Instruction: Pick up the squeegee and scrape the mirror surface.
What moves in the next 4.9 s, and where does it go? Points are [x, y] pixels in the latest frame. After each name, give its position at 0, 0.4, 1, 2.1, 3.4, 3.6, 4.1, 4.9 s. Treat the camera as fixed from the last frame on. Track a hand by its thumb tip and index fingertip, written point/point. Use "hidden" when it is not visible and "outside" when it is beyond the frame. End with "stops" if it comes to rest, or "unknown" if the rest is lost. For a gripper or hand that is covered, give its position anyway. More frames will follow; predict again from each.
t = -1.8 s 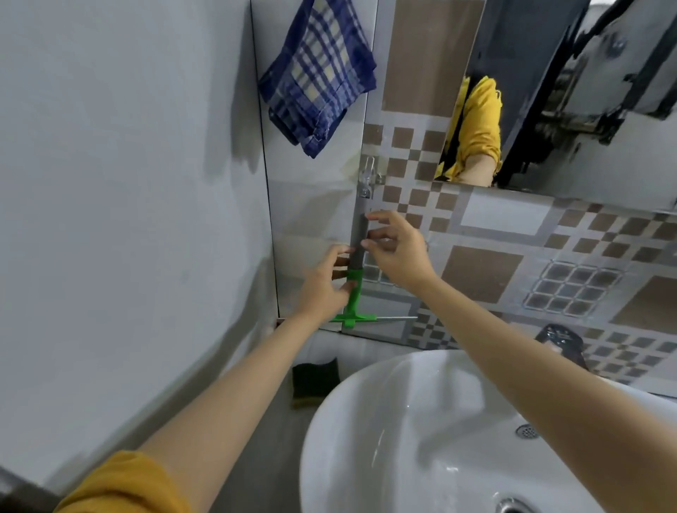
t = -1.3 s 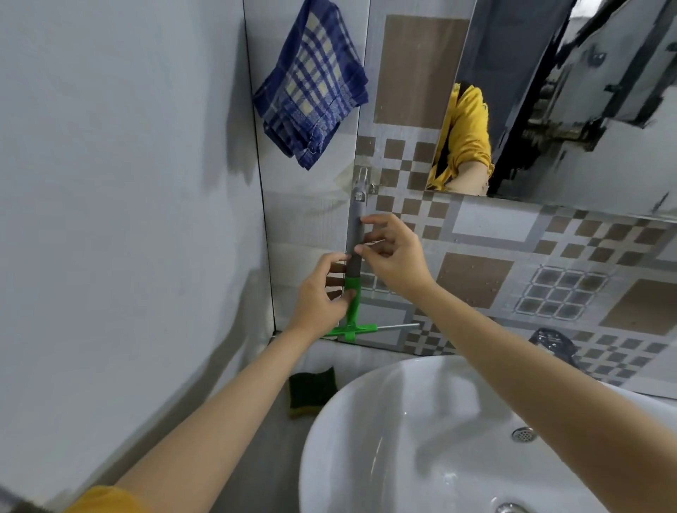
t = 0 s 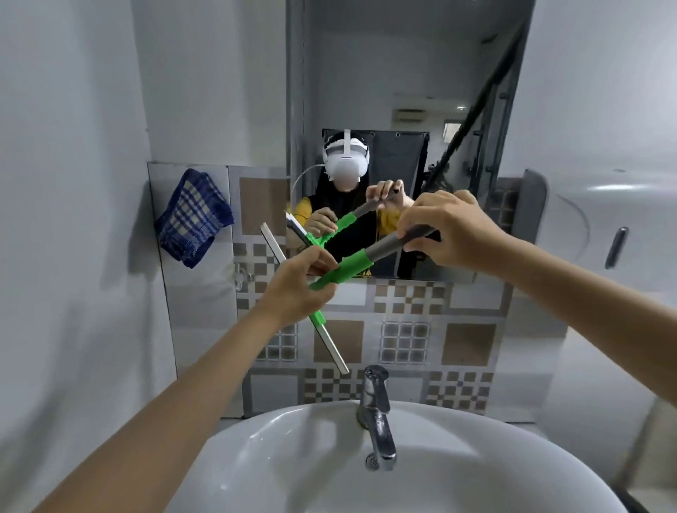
green and gray squeegee: [345, 269] [395, 241] [432, 116] outside outside outside outside [522, 19]
left hand: [337, 287]/[337, 269] [375, 247]/[383, 233] [364, 165]/[357, 132] [307, 166]/[293, 96] [294, 183]/[285, 109] [294, 184]/[282, 113] [298, 184]/[282, 119] [298, 173]/[288, 101]
right hand: [408, 247]/[401, 234] [438, 249]/[414, 231] [468, 133]/[460, 117] outside outside outside outside [524, 58]/[523, 55]

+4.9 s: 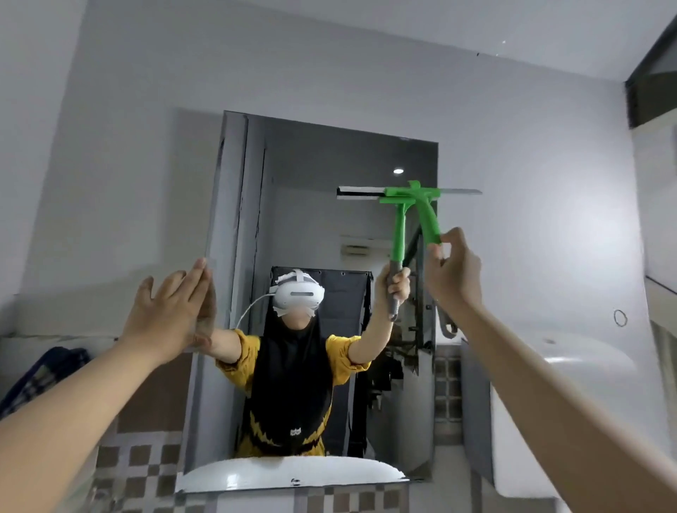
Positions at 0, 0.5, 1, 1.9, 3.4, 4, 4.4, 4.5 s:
green and gray squeegee: [427, 217] [366, 232] [285, 240] [322, 253] [425, 306] [386, 321] [352, 320] [336, 323]
left hand: [210, 344]/[206, 268] [198, 385]/[202, 302] [190, 397]/[195, 313] [193, 386]/[190, 325] [190, 385]/[195, 326] [183, 400]/[190, 332] [194, 383]/[193, 329] [190, 388]/[193, 336]
right hand: [437, 244]/[436, 241] [359, 255]/[360, 257] [279, 265]/[282, 266] [348, 283]/[352, 269] [434, 338]/[439, 337] [385, 342]/[389, 345] [346, 340]/[349, 345] [328, 342]/[332, 347]

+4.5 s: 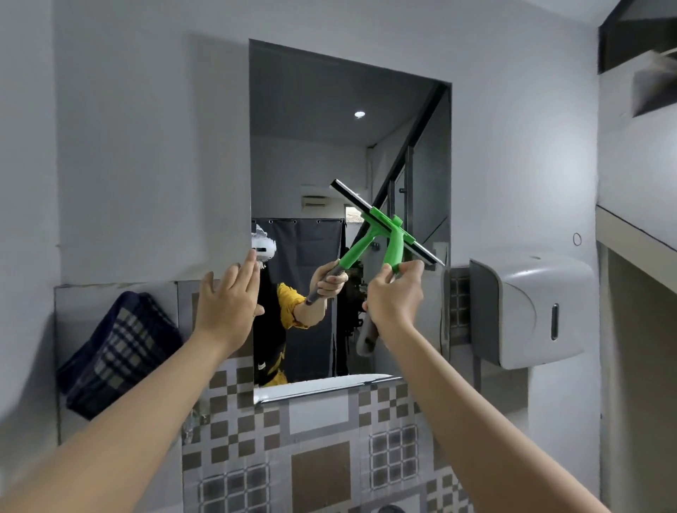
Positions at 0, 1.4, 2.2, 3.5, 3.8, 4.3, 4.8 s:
green and gray squeegee: [395, 250] [374, 271] [437, 303] [324, 320] [310, 325] [339, 335] [365, 334]
left hand: [252, 320]/[247, 275] [249, 358]/[244, 302] [244, 359]/[242, 303] [255, 397]/[248, 321] [254, 392]/[246, 332] [253, 403]/[248, 355] [257, 393]/[245, 355]
right hand: [388, 266]/[392, 270] [396, 304]/[398, 291] [453, 342]/[457, 330] [310, 348]/[316, 349] [299, 361]/[306, 360] [350, 372]/[359, 356] [384, 371]/[388, 351]

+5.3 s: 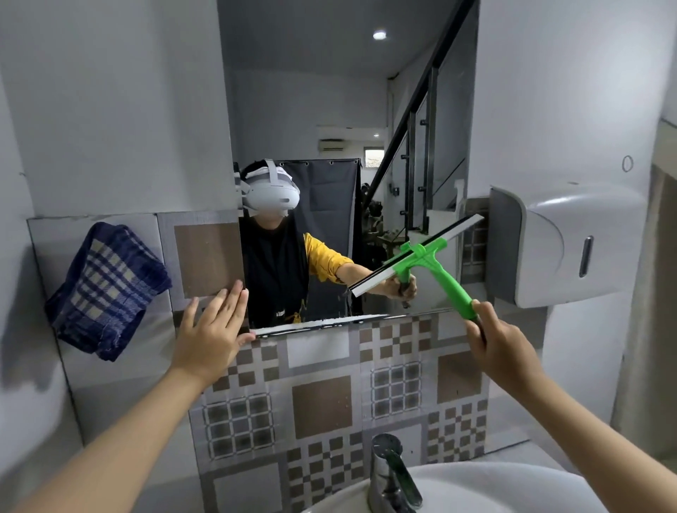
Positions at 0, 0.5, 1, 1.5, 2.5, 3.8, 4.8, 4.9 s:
green and gray squeegee: [446, 282] [441, 297] [418, 307] [378, 320] [317, 352] [320, 385] [304, 396] [304, 400]
left hand: [251, 328]/[237, 289] [249, 328]/[234, 290] [246, 332]/[242, 289] [238, 339]/[232, 294] [244, 343]/[237, 295] [223, 347]/[222, 292] [302, 398]/[315, 372] [300, 402]/[313, 378]
right hand: [464, 318]/[474, 306] [444, 335]/[452, 330] [409, 328]/[415, 332] [366, 336]/[371, 341] [301, 380]/[303, 387] [319, 424]/[327, 423] [331, 427]/[335, 403] [335, 428]/[340, 405]

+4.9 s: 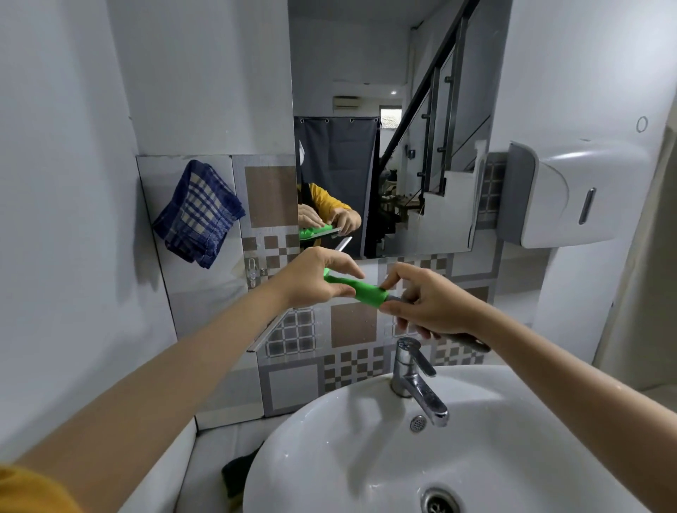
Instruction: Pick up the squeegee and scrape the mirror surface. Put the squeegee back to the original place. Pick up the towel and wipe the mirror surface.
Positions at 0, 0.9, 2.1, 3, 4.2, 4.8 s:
green and gray squeegee: [360, 290] [284, 295] [259, 366] [259, 363] stops
left hand: [357, 291]/[365, 277] [292, 308]/[283, 293] [264, 368]/[253, 361] [264, 365]/[255, 357] [180, 176]/[190, 174] [179, 166]/[178, 155]
right hand: [383, 306]/[386, 293] [310, 234]/[323, 207] [250, 322]/[253, 300] [253, 317]/[258, 294] [229, 181]/[231, 170] [215, 169]/[207, 151]

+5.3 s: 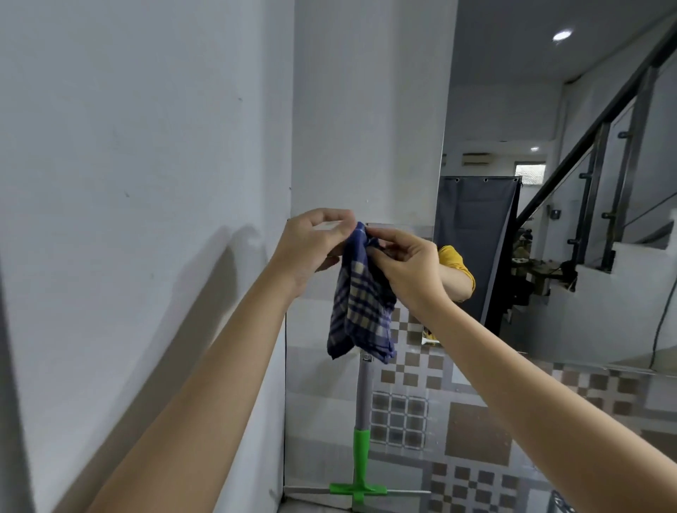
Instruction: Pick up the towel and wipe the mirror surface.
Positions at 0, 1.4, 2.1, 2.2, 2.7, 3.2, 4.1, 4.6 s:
blue plaid towel: [362, 296] [559, 325] [591, 323] [583, 318] [559, 275] [537, 250] outside outside
left hand: [355, 222]/[356, 219] [555, 310]/[513, 283] [591, 305]/[587, 257] [591, 290]/[611, 252] [552, 232]/[570, 217] [526, 208]/[539, 195] [490, 173]/[475, 84] [488, 178]/[468, 86]
right hand: [369, 250]/[364, 230] [593, 267]/[590, 267] [618, 265]/[611, 278] [619, 263]/[600, 284] [616, 257]/[574, 239] [587, 215]/[580, 197] outside outside

